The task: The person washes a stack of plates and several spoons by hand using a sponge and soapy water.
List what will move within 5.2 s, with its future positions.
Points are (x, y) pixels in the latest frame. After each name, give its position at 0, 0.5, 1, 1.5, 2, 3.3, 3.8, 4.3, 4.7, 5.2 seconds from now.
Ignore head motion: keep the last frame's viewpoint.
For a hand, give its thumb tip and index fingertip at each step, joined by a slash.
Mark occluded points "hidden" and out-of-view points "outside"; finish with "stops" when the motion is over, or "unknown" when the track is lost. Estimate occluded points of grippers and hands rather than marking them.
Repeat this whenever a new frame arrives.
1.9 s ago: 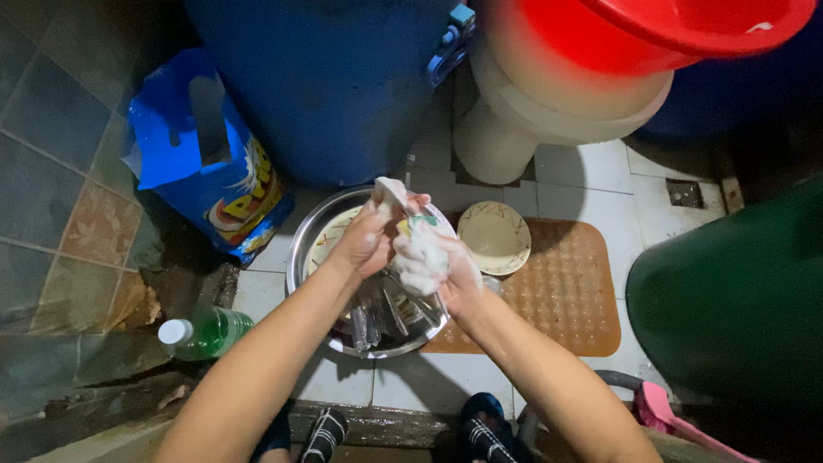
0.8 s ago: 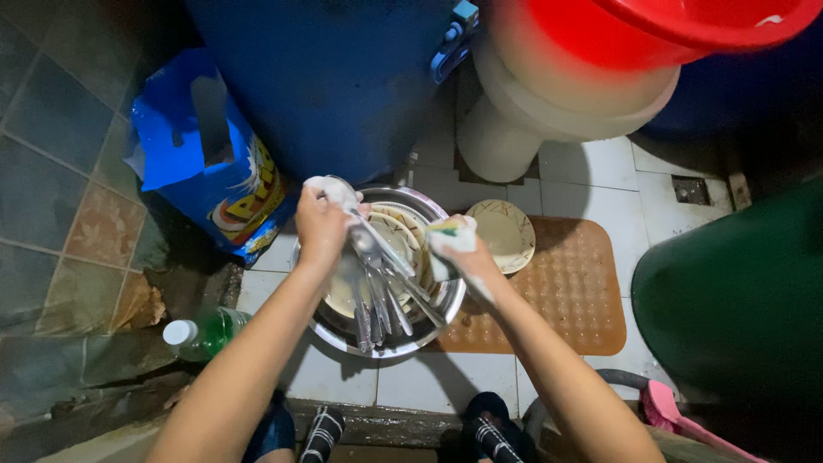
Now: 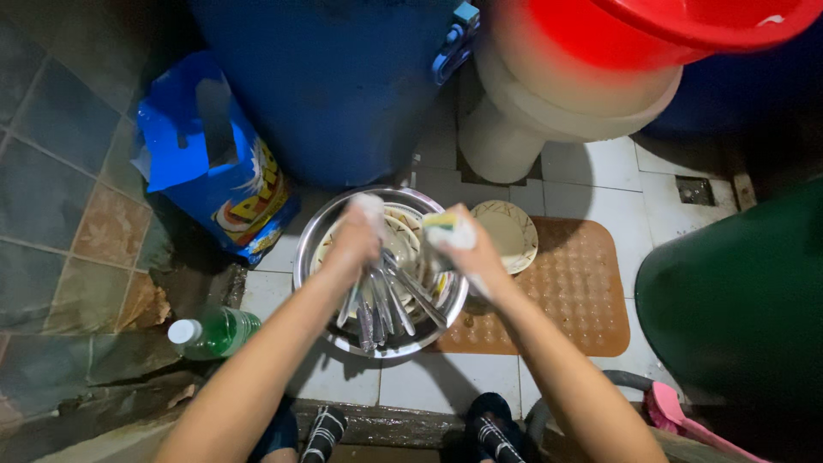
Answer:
yellow-green soapy sponge: (444, 233) (473, 201) (445, 223) (465, 211) (513, 221) (517, 269) (523, 218) (422, 221) (424, 216) (429, 217)
metal spoon: (411, 231) (439, 237) (433, 244) (441, 245) (505, 213) (496, 260) stops
metal spoon: hidden hidden hidden hidden hidden (392, 297) (362, 265) (403, 245) (419, 242) (423, 241)
left hand: (373, 225)/(376, 209) (423, 259)/(428, 258) (422, 268)/(427, 258) (427, 267)/(431, 256) (392, 239)/(399, 233) (400, 272)/(379, 242) (362, 255)/(356, 228) (406, 241)/(414, 238) (412, 254)/(415, 239) (412, 261)/(415, 246)
right hand: (431, 241)/(431, 225) (460, 212)/(467, 198) (434, 227)/(440, 209) (461, 215)/(475, 199) (507, 220)/(505, 202) (505, 269)/(511, 257) (513, 212)/(515, 206) (423, 221)/(424, 201) (417, 224)/(419, 207) (427, 231)/(430, 210)

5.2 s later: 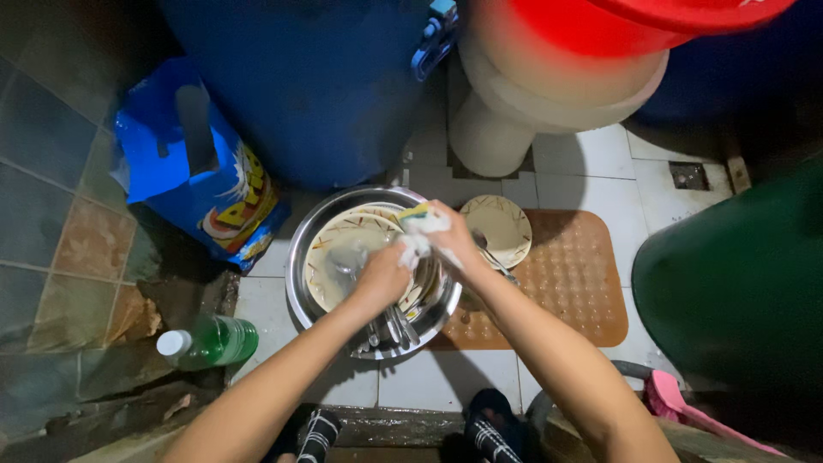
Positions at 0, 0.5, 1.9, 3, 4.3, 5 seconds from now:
yellow-green soapy sponge: (420, 220) (444, 217) (456, 207) (451, 219) (408, 257) (412, 260)
metal spoon: (415, 244) (423, 245) (432, 248) (426, 242) (375, 233) (391, 234)
left hand: (404, 266)/(407, 250) (411, 251)/(407, 256) (414, 266)/(413, 281) (409, 265)/(413, 254) (336, 205)/(349, 199) (374, 207)/(375, 205)
right hand: (419, 235)/(422, 213) (436, 212)/(431, 205) (460, 209)/(459, 181) (446, 208)/(449, 200) (409, 271)/(405, 244) (405, 240)/(393, 255)

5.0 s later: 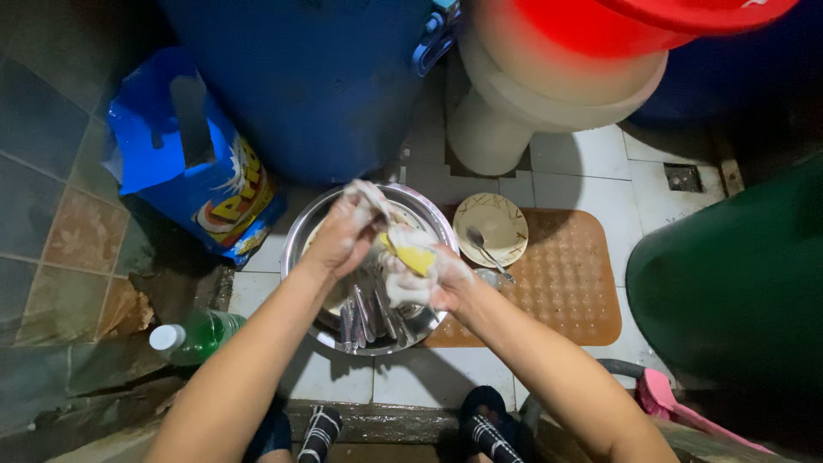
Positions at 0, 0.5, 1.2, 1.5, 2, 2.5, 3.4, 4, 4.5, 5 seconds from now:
yellow-green soapy sponge: (410, 255) (406, 252) (429, 235) (501, 207) (532, 253) (527, 259) (453, 196) (419, 219) (428, 211) (437, 207)
metal spoon: (390, 228) (388, 229) (390, 221) (451, 206) (510, 243) (504, 248) stops
metal spoon: hidden hidden hidden hidden hidden (370, 299) (361, 231) (408, 247) (418, 241) (424, 241)
left hand: (373, 200)/(374, 198) (378, 199)/(380, 199) (340, 196)/(346, 190) (361, 219)/(367, 217) (381, 278)/(370, 254) (370, 261)/(363, 253) (348, 217)/(342, 205) (409, 247)/(411, 242) (408, 256)/(412, 241) (413, 264)/(417, 254)
right hand: (404, 234)/(391, 249) (400, 237)/(383, 239) (427, 244)/(425, 210) (494, 209)/(497, 188) (531, 251)/(540, 236) (525, 249)/(517, 233) (447, 196)/(443, 188) (422, 229)/(421, 199) (427, 223)/(424, 196) (442, 218)/(445, 191)

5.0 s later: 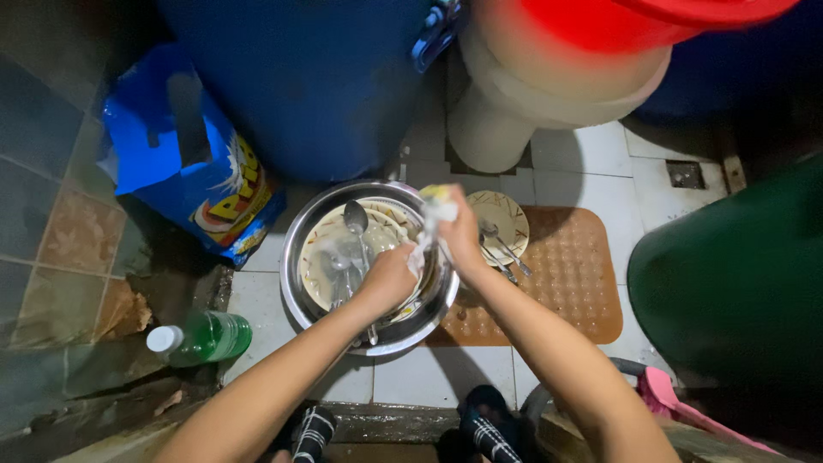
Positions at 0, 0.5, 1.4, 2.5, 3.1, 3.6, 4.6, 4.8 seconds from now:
yellow-green soapy sponge: (437, 205) (431, 211) (458, 208) (430, 221) (395, 270) (411, 264) (434, 244) (505, 216)
metal spoon: (424, 239) (426, 243) (437, 248) (438, 277) (368, 247) (377, 248) (404, 238) (495, 221)
left hand: (413, 263)/(417, 252) (425, 249)/(416, 266) (423, 264)/(422, 275) (391, 225)/(404, 238) (346, 213)/(355, 207) (349, 168)/(356, 195) (374, 204)/(384, 207) (347, 216)/(353, 213)
right hand: (442, 216)/(445, 189) (424, 218)/(423, 209) (450, 207)/(449, 197) (440, 247)/(421, 212) (407, 292)/(388, 248) (400, 260)/(389, 253) (432, 255)/(423, 232) (507, 226)/(503, 208)

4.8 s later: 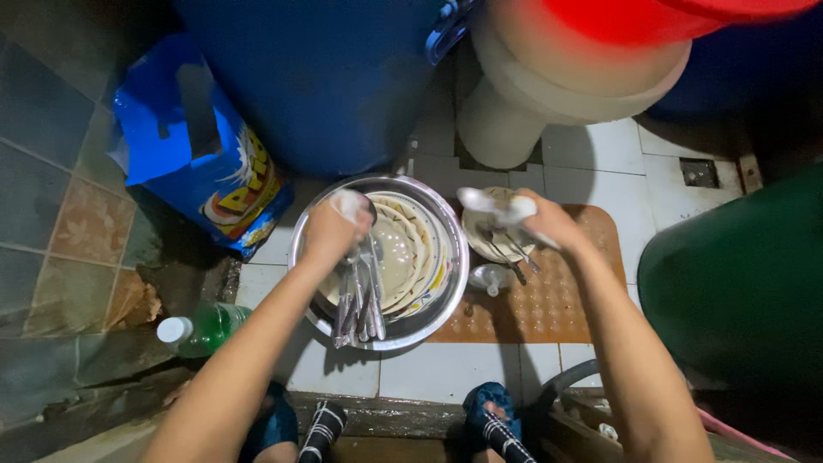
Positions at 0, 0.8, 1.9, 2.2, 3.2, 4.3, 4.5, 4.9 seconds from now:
yellow-green soapy sponge: (514, 211) (524, 239) (520, 239) (525, 199) (443, 210) (456, 222) (463, 206) (459, 209)
metal spoon: (507, 216) (512, 244) stops
metal spoon: (374, 266) (385, 226) (461, 237) (450, 237) (452, 242) (476, 245) (489, 244) (474, 241)
left hand: (355, 208)/(361, 205) (366, 240)/(361, 236) (407, 237)/(413, 248) (401, 243)/(409, 249) (419, 251)/(418, 258) (429, 255)/(421, 268) (437, 255)/(427, 277) (432, 255)/(428, 273)
right hand: (517, 221)/(512, 203) (522, 244)/(529, 223) (522, 233)/(533, 228) (525, 187)/(525, 184) (451, 225)/(453, 189) (456, 203)/(444, 208) (460, 187)/(454, 198) (455, 199)/(444, 207)

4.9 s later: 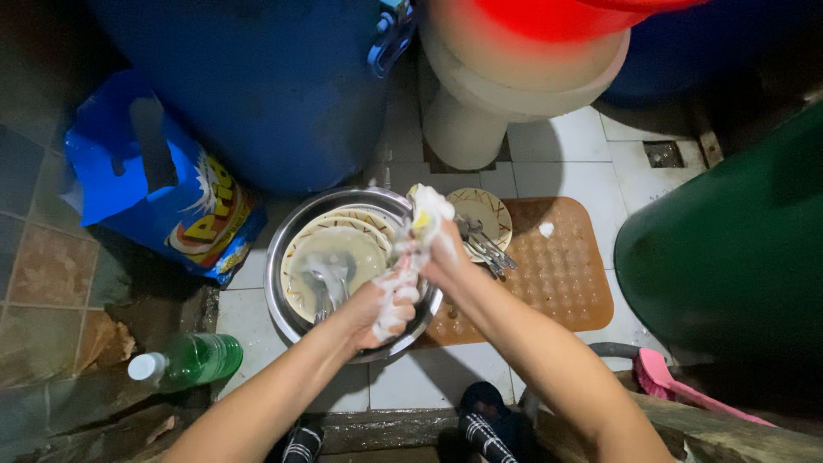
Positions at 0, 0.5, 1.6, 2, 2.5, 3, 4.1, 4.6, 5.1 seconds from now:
yellow-green soapy sponge: (426, 216) (409, 227) (372, 279) (390, 272) (390, 272) (393, 269) (401, 267) (397, 262) (501, 235)
metal spoon: (411, 251) (398, 260) (342, 248) (367, 244) (347, 229) (356, 238) (368, 237) (368, 240) (486, 219)
left hand: (404, 264)/(400, 282) (398, 275)/(399, 281) (324, 216)/(327, 220) (356, 214)/(362, 216) (317, 189)/(319, 188) (332, 199)/(336, 203) (348, 209)/(351, 215) (334, 204)/(332, 214) (340, 274)/(332, 259)
right hand: (421, 206)/(411, 216) (405, 231)/(407, 209) (385, 295)/(369, 248) (395, 273)/(381, 235) (391, 261)/(366, 263) (383, 257)/(369, 259) (393, 250)/(384, 255) (397, 277)/(379, 248) (500, 227)/(509, 217)

